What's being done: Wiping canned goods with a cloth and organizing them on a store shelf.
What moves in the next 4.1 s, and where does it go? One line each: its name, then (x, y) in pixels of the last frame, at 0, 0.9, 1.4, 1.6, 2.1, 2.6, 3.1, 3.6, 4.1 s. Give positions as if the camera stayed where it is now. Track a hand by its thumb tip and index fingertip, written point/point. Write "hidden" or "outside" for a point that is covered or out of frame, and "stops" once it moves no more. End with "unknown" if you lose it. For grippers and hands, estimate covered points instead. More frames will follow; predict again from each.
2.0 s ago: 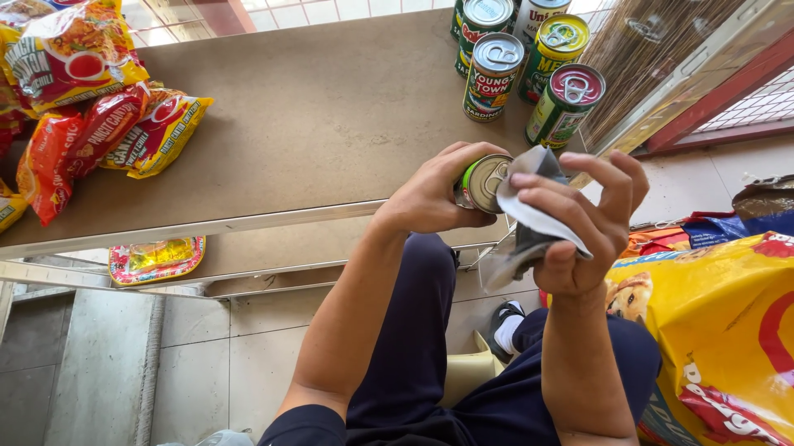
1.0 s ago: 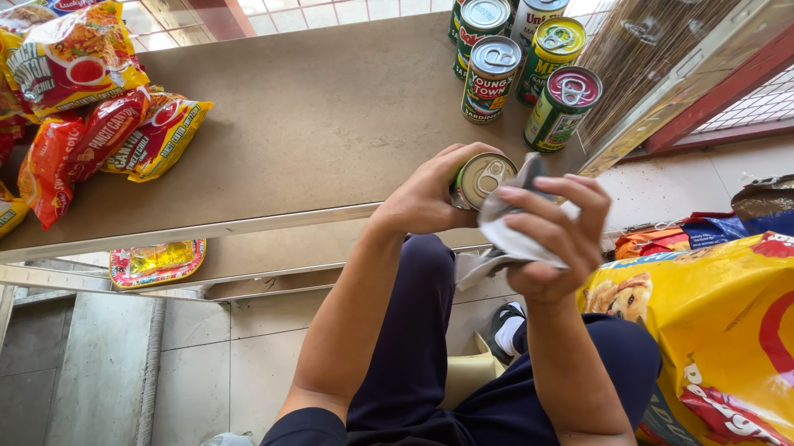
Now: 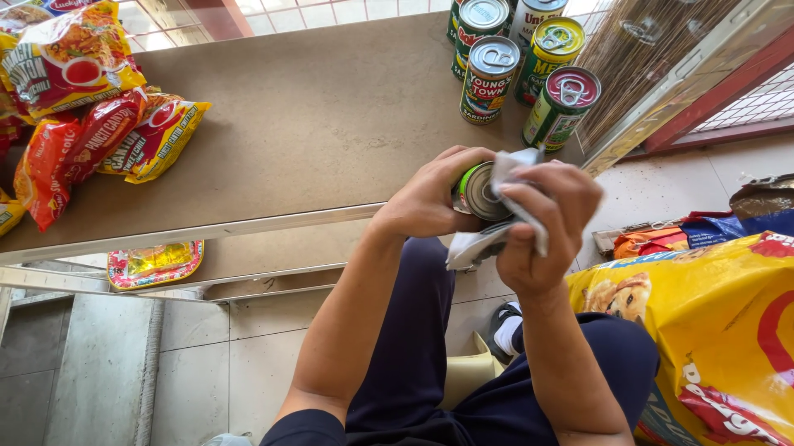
green 555 sardine can: (479, 192) (465, 185) (485, 146) (482, 128) (507, 113) (500, 137) (517, 111) stops
gray and white cloth: (501, 208) (490, 199) (557, 217) (595, 217) (622, 218) (627, 219) (623, 216) (615, 217) (639, 249)
left hand: (480, 226)/(498, 171) (468, 219)/(490, 182) (506, 193)/(488, 116) (496, 154)/(482, 113) (529, 147)/(482, 107) (496, 184)/(478, 126) (517, 161)/(491, 114) (524, 161)/(490, 106) (515, 160)/(492, 108)
right hand: (514, 237)/(503, 187) (465, 206)/(493, 158) (543, 210)/(552, 189) (591, 202)/(601, 180) (619, 202)/(631, 177) (616, 202)/(633, 178) (607, 204)/(625, 180) (599, 204)/(616, 182) (649, 211)/(647, 206)

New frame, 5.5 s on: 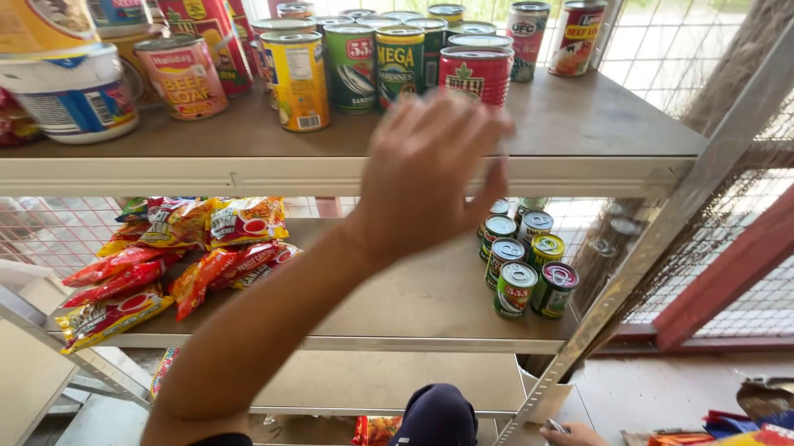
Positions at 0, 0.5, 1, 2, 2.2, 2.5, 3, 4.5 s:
gray and white cloth: hidden hidden (556, 436) outside (545, 442) (565, 427) (490, 321) (485, 312)
green Mega sardine can with yellow lid: (399, 66) (419, 45) (458, 78) (447, 309) (451, 314) (453, 325) stops
left hand: (501, 149)/(509, 126) (409, 77)/(409, 9) (484, 118)/(426, 19) (439, 277)/(457, 281) (444, 287)/(460, 290) (454, 294)/(465, 303) (446, 295)/(463, 306) (449, 306)/(467, 306)

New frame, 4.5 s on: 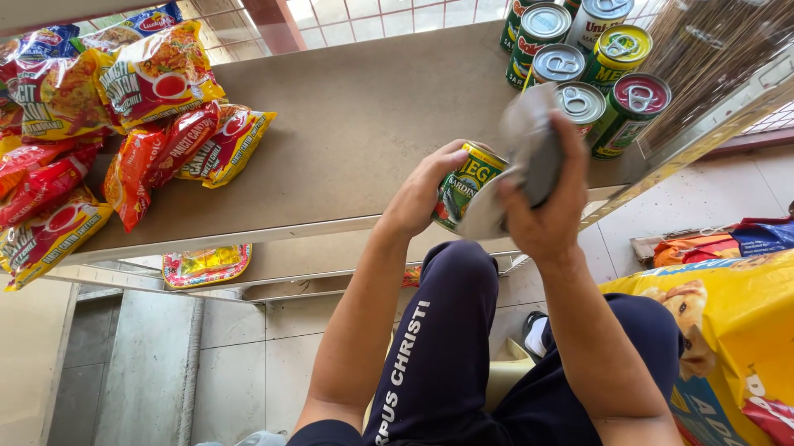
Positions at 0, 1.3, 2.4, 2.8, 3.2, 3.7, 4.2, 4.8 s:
gray and white cloth: (521, 159) (476, 198) (482, 181) (488, 186) (490, 197) (502, 202) (497, 201) (506, 199)
green Mega sardine can with yellow lid: (466, 186) (457, 189) (456, 169) (462, 169) (464, 177) (472, 179) (468, 178) (475, 181)
left hand: (465, 158)/(491, 153) (448, 161)/(482, 151) (435, 149)/(473, 144) (442, 149)/(473, 141) (446, 152)/(479, 148) (457, 156)/(488, 155) (453, 156)/(481, 152) (460, 158)/(490, 151)
right hand: (492, 181)/(549, 114) (467, 206)/(478, 152) (469, 184)/(483, 128) (478, 182)/(492, 131) (481, 190)/(493, 144) (487, 193)/(502, 151) (483, 192)/(500, 150) (488, 194)/(507, 146)

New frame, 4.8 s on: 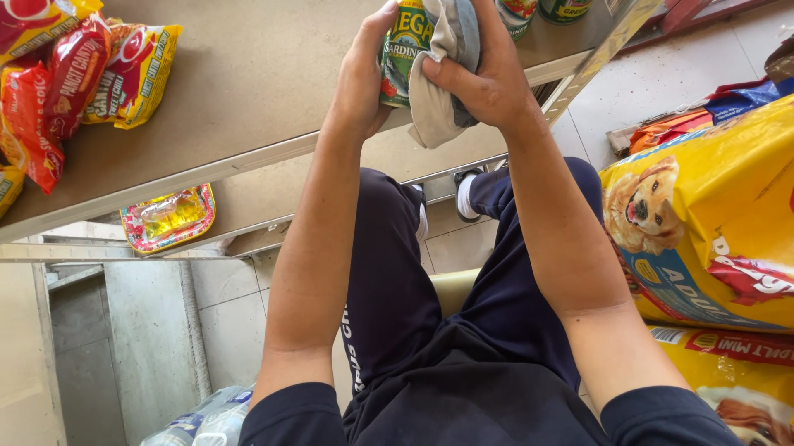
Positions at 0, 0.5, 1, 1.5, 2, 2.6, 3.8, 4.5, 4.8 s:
gray and white cloth: (444, 71) (437, 52) (434, 41) (423, 32) (414, 15) (434, 9) (434, 11) outside (529, 52)
green Mega sardine can with yellow lid: (408, 53) (403, 47) (403, 51) (392, 41) (392, 38) (392, 33) (408, 30) (428, 24) (485, 65)
left hand: (382, 17)/(425, 15) (378, 7)/(423, 10) (381, 14)/(419, 19) (373, 13)/(398, 19) outside outside outside outside (473, 18)/outside
right hand: (424, 68)/outside (418, 66)/outside (419, 51)/outside (423, 33)/outside (396, 43)/outside outside (395, 92)/outside (408, 80)/outside (485, 126)/outside

